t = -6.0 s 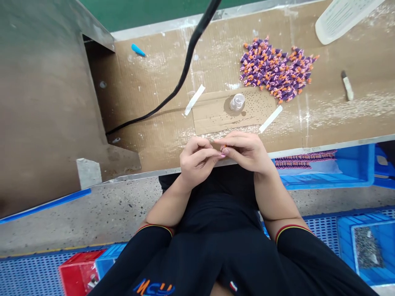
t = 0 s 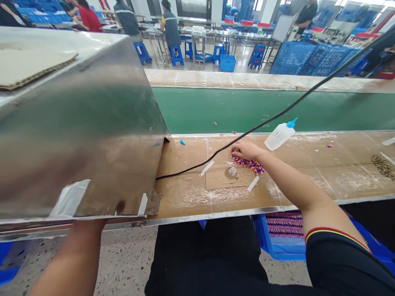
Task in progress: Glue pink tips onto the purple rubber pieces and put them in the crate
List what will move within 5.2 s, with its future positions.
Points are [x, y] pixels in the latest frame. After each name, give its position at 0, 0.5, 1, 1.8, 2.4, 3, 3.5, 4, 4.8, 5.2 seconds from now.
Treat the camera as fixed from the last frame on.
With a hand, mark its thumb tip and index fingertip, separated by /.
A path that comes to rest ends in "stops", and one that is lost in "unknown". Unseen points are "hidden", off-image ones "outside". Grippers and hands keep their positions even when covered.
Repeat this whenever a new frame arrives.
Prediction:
purple rubber piece: hidden hidden hidden [240, 160] [235, 168] [233, 170] [227, 178] [221, 191] [214, 191] [214, 190]
right hand: [232, 151]/[231, 150] [213, 131]/[215, 126] [238, 139]/[238, 139] [240, 162]/[240, 163] [238, 167]/[235, 170] [237, 168]/[233, 172] [230, 177]/[227, 178] [225, 193]/[221, 190] [216, 193]/[214, 192] [215, 192]/[213, 191]

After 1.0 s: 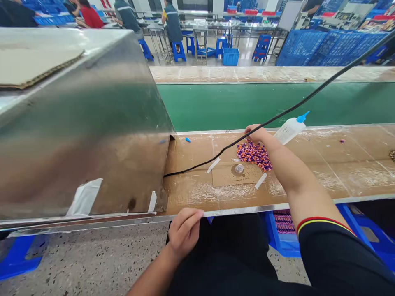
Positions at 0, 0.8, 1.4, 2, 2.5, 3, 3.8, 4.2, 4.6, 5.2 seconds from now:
purple rubber piece: hidden [247, 157] [242, 165] [240, 167] [234, 175] [229, 188] [222, 188] [222, 187] [222, 186] [241, 166]
left hand: [195, 214]/[203, 213] [227, 186]/[228, 184] [226, 186]/[229, 184] [224, 186]/[226, 182] [220, 184]/[220, 180] [220, 187]/[223, 185] [217, 188]/[220, 187] [217, 189]/[219, 187] stops
right hand: [244, 135]/[244, 135] [247, 158]/[247, 160] [245, 164]/[242, 167] [244, 165]/[240, 169] [237, 175]/[235, 175] [233, 191]/[229, 187] [223, 190]/[221, 190] [223, 190]/[221, 188] [223, 190]/[221, 189] [242, 165]/[242, 169]

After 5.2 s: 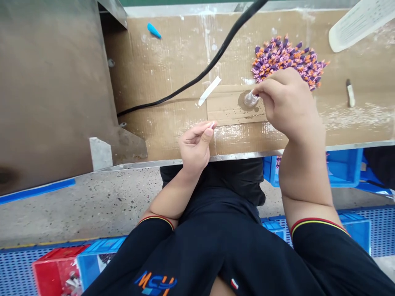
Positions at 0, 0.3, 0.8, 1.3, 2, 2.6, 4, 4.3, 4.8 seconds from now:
purple rubber piece: [254, 93] [253, 93] [256, 108] [216, 131] [217, 129] [219, 130] [222, 131] [235, 139] [238, 144]
small pink tip: [214, 125] [211, 124] [209, 124] [210, 127] [214, 127] [217, 128] [220, 130] [233, 141] [237, 147]
left hand: [212, 130]/[210, 126] [210, 130]/[207, 124] [208, 130]/[207, 126] [207, 130]/[209, 128] [213, 132]/[213, 129] [216, 136]/[216, 129] [215, 138]/[221, 132] [233, 144]/[233, 140] [240, 148]/[234, 148]
right hand: [256, 90]/[254, 98] [257, 91]/[253, 100] [268, 110]/[262, 102] [218, 135]/[215, 130] [218, 133]/[214, 130] [220, 134]/[217, 131] [227, 134]/[222, 132] [239, 138]/[232, 140] [238, 143]/[236, 142]

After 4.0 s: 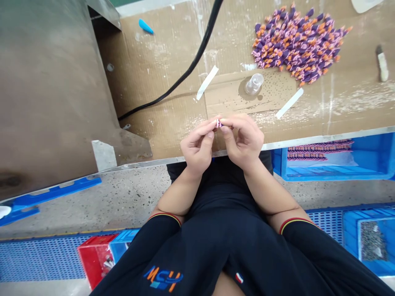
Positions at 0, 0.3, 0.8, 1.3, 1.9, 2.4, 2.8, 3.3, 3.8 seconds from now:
purple rubber piece: [220, 124] [235, 132] [239, 137] [240, 139] [238, 138] [238, 133] [237, 136] [236, 136] [239, 134]
small pink tip: [217, 123] [233, 135] [239, 141] [238, 143] [238, 142] [236, 135] [235, 138] [235, 138] [236, 135]
left hand: [213, 133]/[219, 125] [233, 138]/[232, 133] [242, 141]/[235, 142] [238, 141]/[235, 144] [238, 141]/[233, 142] [238, 141]/[235, 136] [238, 140]/[234, 135] [237, 139]/[234, 138] [239, 141]/[232, 134]
right hand: [226, 127]/[219, 125] [239, 131]/[232, 133] [239, 136]/[237, 136] [238, 137]/[236, 139] [237, 138]/[235, 138] [239, 134]/[237, 135] [235, 136]/[236, 139] [235, 137]/[236, 139] [242, 133]/[239, 136]

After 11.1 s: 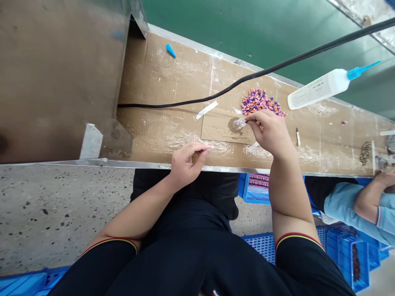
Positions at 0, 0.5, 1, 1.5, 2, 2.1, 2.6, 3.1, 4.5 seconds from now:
purple rubber piece: [244, 121] [243, 122] [244, 134] [219, 146] [216, 146] stops
small pink tip: [208, 148] [209, 149] [206, 145] [208, 144] [202, 140] [202, 139] [209, 142] [207, 142] [213, 144]
left hand: [207, 151]/[210, 150] [207, 152]/[212, 150] [207, 145]/[211, 138] [211, 145]/[210, 143] [205, 141]/[203, 140] [203, 140]/[202, 140] [210, 144]/[207, 140] [206, 146]/[204, 144] [209, 151]/[214, 145]
right hand: [249, 121]/[243, 125] [246, 121]/[241, 126] [247, 136]/[243, 133] [222, 150]/[220, 146] [218, 150]/[215, 146] [216, 149]/[214, 144] [218, 150]/[216, 145] [215, 150]/[213, 146] [214, 148]/[214, 146]

